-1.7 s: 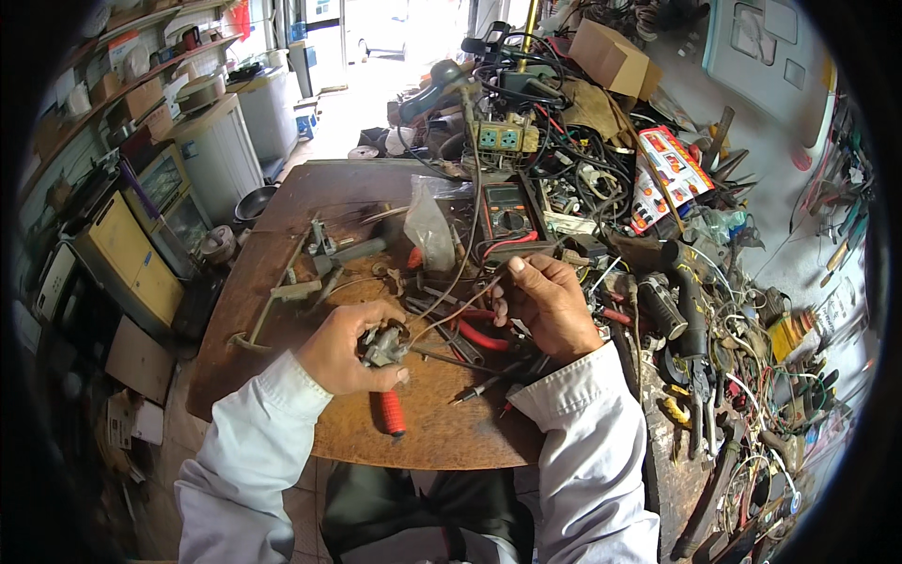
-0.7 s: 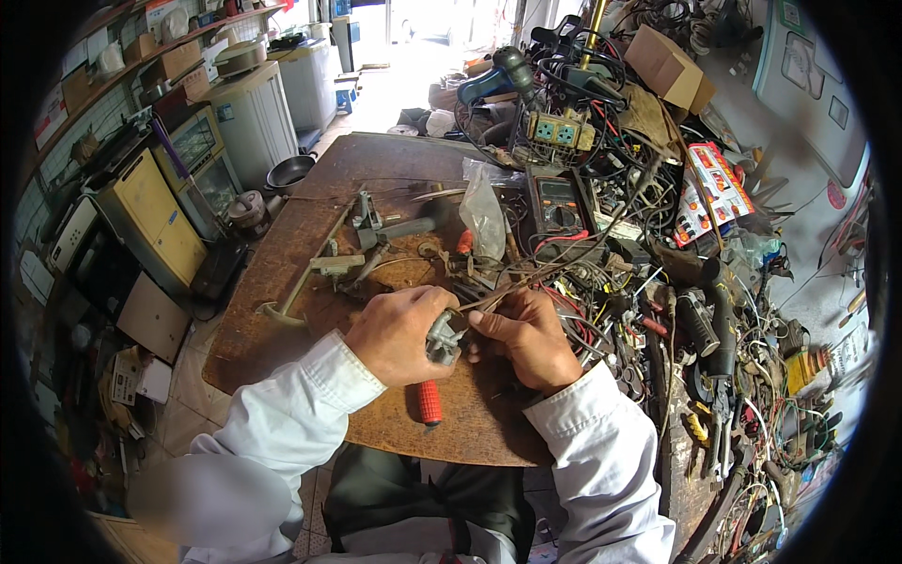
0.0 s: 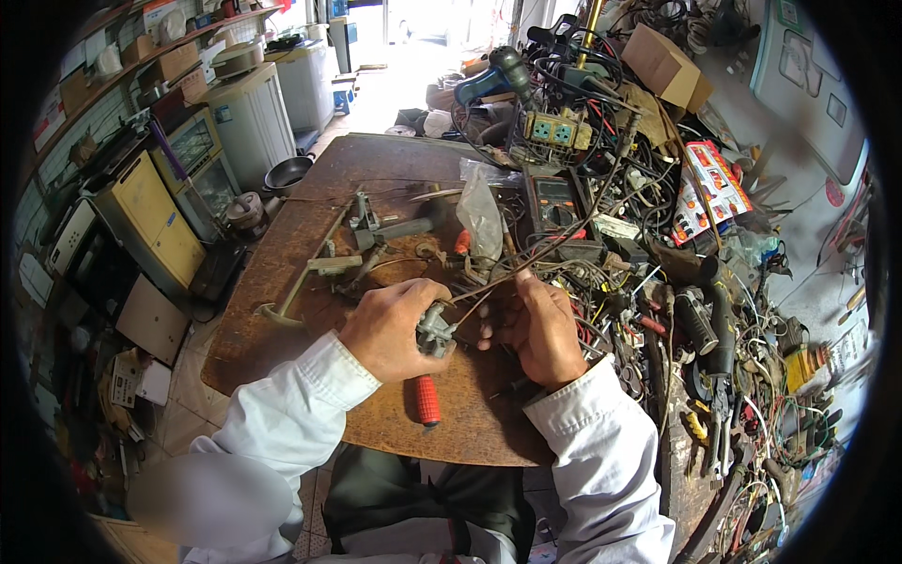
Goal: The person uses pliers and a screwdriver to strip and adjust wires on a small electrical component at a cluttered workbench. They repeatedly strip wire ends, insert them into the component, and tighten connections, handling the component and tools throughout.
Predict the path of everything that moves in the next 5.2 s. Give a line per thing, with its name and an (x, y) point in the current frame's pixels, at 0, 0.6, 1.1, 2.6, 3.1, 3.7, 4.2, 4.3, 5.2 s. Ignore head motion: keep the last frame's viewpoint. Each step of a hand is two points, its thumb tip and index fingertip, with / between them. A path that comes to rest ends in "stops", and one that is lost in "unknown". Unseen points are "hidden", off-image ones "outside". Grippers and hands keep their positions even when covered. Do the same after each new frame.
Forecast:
gray metal component with long stiff wires: (435, 331) (434, 335) (434, 329) (424, 333) (425, 335) (425, 335) (411, 335) (397, 338) (372, 320)
left hand: (447, 346)/(444, 297) (443, 349)/(444, 303) (449, 350)/(445, 301) (437, 364)/(438, 311) (437, 364)/(437, 312) (438, 370)/(438, 316) (412, 348)/(434, 324) (396, 342)/(430, 330) (371, 314)/(422, 328)
right hand: (527, 264)/(496, 292) (532, 265)/(506, 291) (532, 264)/(513, 285) (605, 246)/(572, 242) (568, 257)/(562, 252) (567, 259)/(564, 250) (588, 259)/(612, 239) (584, 260)/(600, 238) (563, 303)/(542, 268)

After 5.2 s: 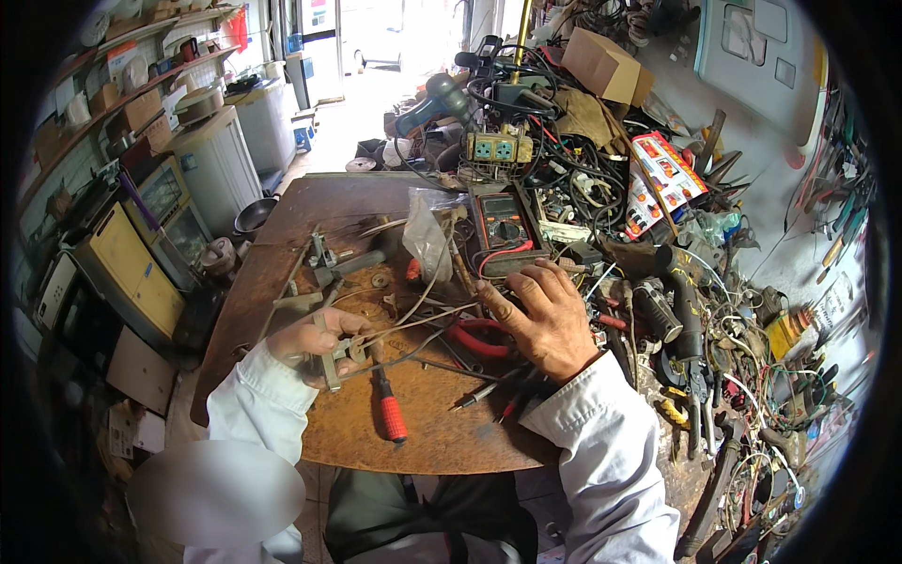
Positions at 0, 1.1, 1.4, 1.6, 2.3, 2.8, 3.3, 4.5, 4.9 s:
gray metal component with long stiff wires: (333, 350) (349, 353) (346, 352) (346, 352) (364, 355) (365, 351) (380, 353) (383, 336) (383, 329)
left hand: (329, 343)/(380, 352) (343, 349)/(392, 355) (339, 346)/(389, 354) (340, 345)/(388, 353) (379, 378)/(400, 337) (382, 383)/(389, 334) (389, 378)/(397, 328) (403, 365)/(399, 313) (404, 350)/(399, 312)
right hand: (512, 313)/(484, 284) (520, 311)/(492, 276) (519, 310)/(494, 277) (518, 309)/(493, 275) (540, 231)/(519, 237) (537, 242)/(523, 242) (580, 235)/(573, 243) (472, 291)/(468, 302) (473, 286)/(467, 297)

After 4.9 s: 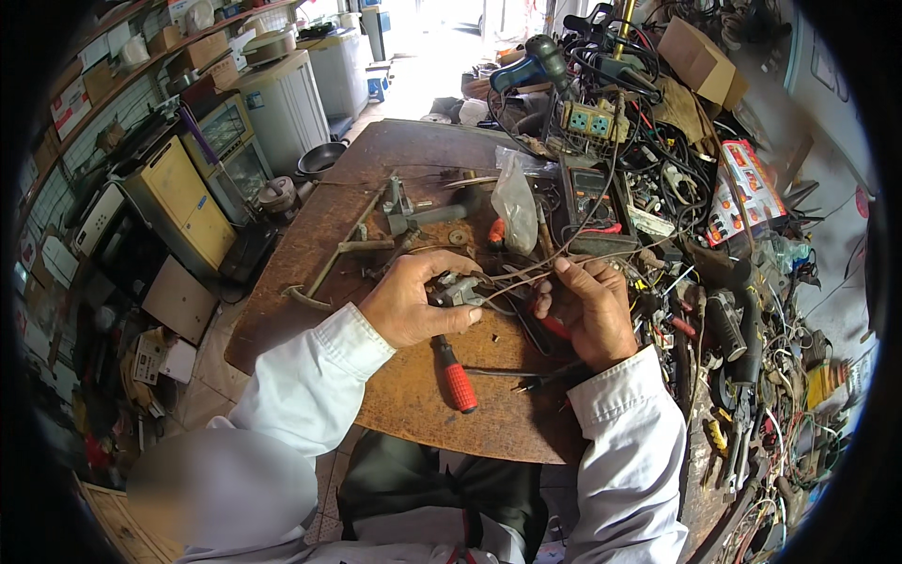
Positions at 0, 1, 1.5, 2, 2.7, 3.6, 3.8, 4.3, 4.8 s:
gray metal component with long stiff wires: (457, 292) (460, 298) (473, 299) (456, 307) (444, 290) (446, 307) (443, 302) (438, 283) (436, 283)
left hand: (477, 318)/(476, 276) (476, 318)/(475, 263) (485, 321)/(481, 267) (468, 322)/(472, 274) (453, 311)/(458, 275) (440, 309)/(461, 292) (431, 304)/(453, 287) (446, 304)/(453, 264) (439, 305)/(447, 264)
right hand: (562, 261)/(553, 272) (530, 275)/(523, 290) (515, 286)/(504, 302) (503, 291)/(487, 295) (642, 236)/(630, 221) (646, 246)/(628, 233) (664, 239)/(631, 226) (692, 236)/(674, 225) (697, 237)/(687, 223)

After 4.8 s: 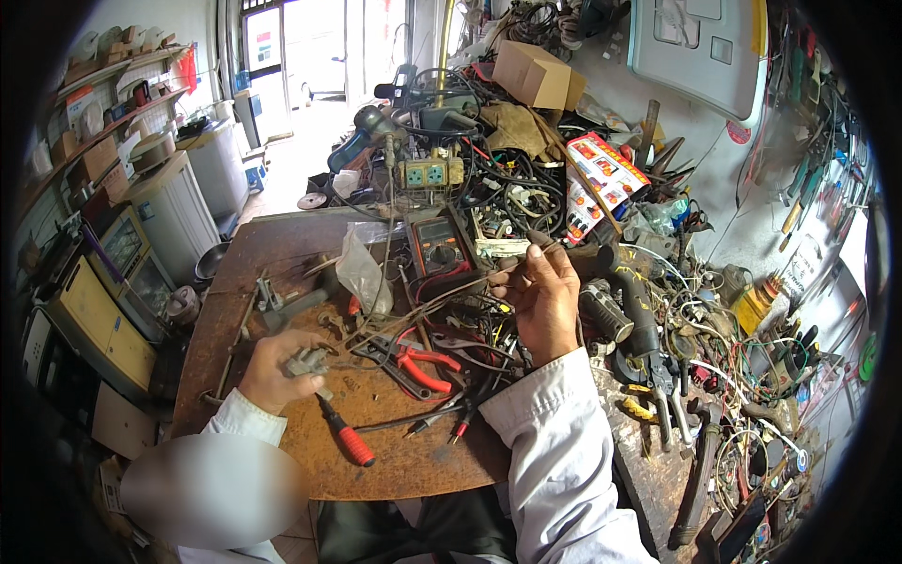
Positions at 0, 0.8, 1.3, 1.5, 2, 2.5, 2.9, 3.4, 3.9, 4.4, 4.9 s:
gray metal component with long stiff wires: (307, 362) (301, 364) (302, 363) (302, 362) (311, 363) (316, 365) (317, 361) (326, 362) (326, 372) stops
left hand: (318, 380)/(319, 343) (312, 382)/(319, 350) (315, 379)/(323, 350) (316, 378)/(323, 349) (327, 378)/(328, 344) (332, 382)/(329, 345) (333, 379)/(331, 341) (341, 382)/(339, 343) (339, 388)/(340, 348) stops
right hand: (536, 248)/(527, 238) (541, 249)/(530, 242) (506, 254)/(470, 271) (491, 261)/(452, 278) (512, 257)/(446, 272) (511, 258)/(455, 276) (476, 270)/(463, 273) (459, 277)/(435, 297) (495, 261)/(448, 283) (499, 260)/(463, 272) (495, 259)/(456, 274)

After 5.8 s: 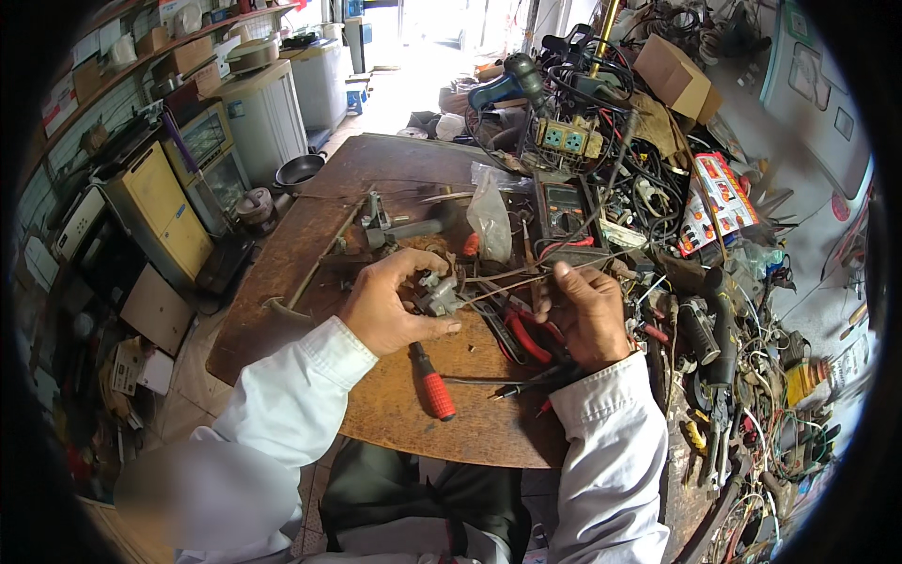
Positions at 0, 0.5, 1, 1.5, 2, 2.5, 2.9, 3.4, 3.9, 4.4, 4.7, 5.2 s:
gray metal component with long stiff wires: (438, 295) (451, 308) (455, 311) (449, 304) (456, 317) (453, 311) (454, 315) (453, 318) (453, 309) stops
left hand: (454, 327)/(442, 273) (461, 336)/(452, 275) (468, 335)/(456, 288) (465, 335)/(447, 275) (465, 336)/(467, 299) (457, 334)/(451, 273) (452, 336)/(455, 278) (450, 337)/(455, 282) (468, 342)/(453, 281) (472, 340)/(457, 286) (473, 340)/(456, 283) (467, 337)/(451, 279)
right hand: (558, 266)/(553, 286) (486, 308)/(483, 317) (488, 309)/(482, 314) (491, 301)/(484, 315) (495, 304)/(485, 309) (496, 296)/(488, 310) (492, 302)/(480, 312) (489, 303)/(476, 313) (518, 288)/(499, 298) (483, 319)/(481, 308) (482, 317)/(483, 308) (520, 285)/(502, 301)

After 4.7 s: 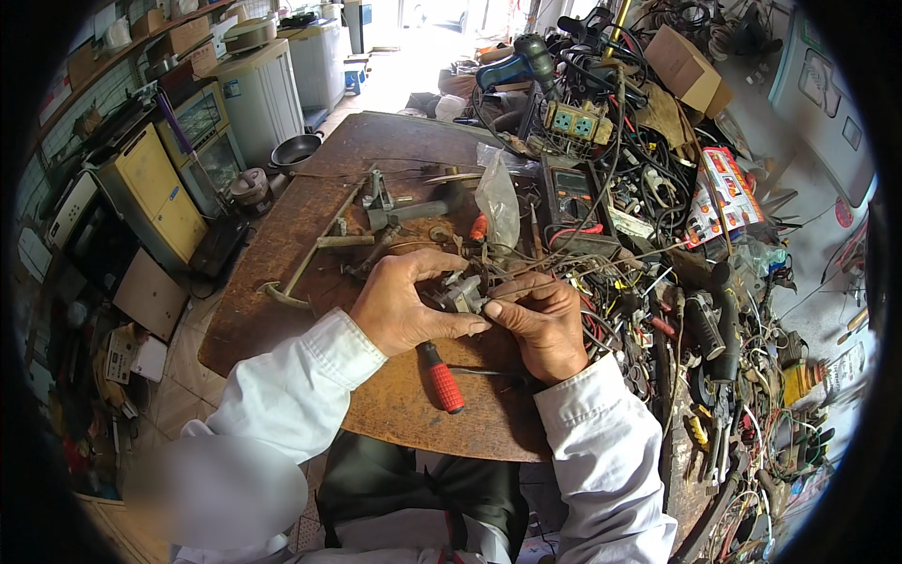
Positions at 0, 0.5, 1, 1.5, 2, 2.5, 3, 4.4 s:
gray metal component with long stiff wires: (462, 295) (458, 291) (453, 290) (430, 254) (407, 236) (402, 216) (394, 214) (381, 215)
left hand: (482, 329)/(463, 268) (475, 326)/(457, 264) (471, 317)/(456, 266) (436, 271)/(431, 236) (404, 241)/(409, 219) (406, 229)/(402, 193) (400, 217)/(396, 194) (400, 211)/(392, 210)
right hand: (492, 305)/(492, 295) (533, 272)/(513, 288) (526, 278)/(514, 286) (654, 238)/(625, 242) (687, 242)/(665, 254) (679, 243)/(666, 271) (670, 247)/(658, 260) (662, 248)/(655, 266)

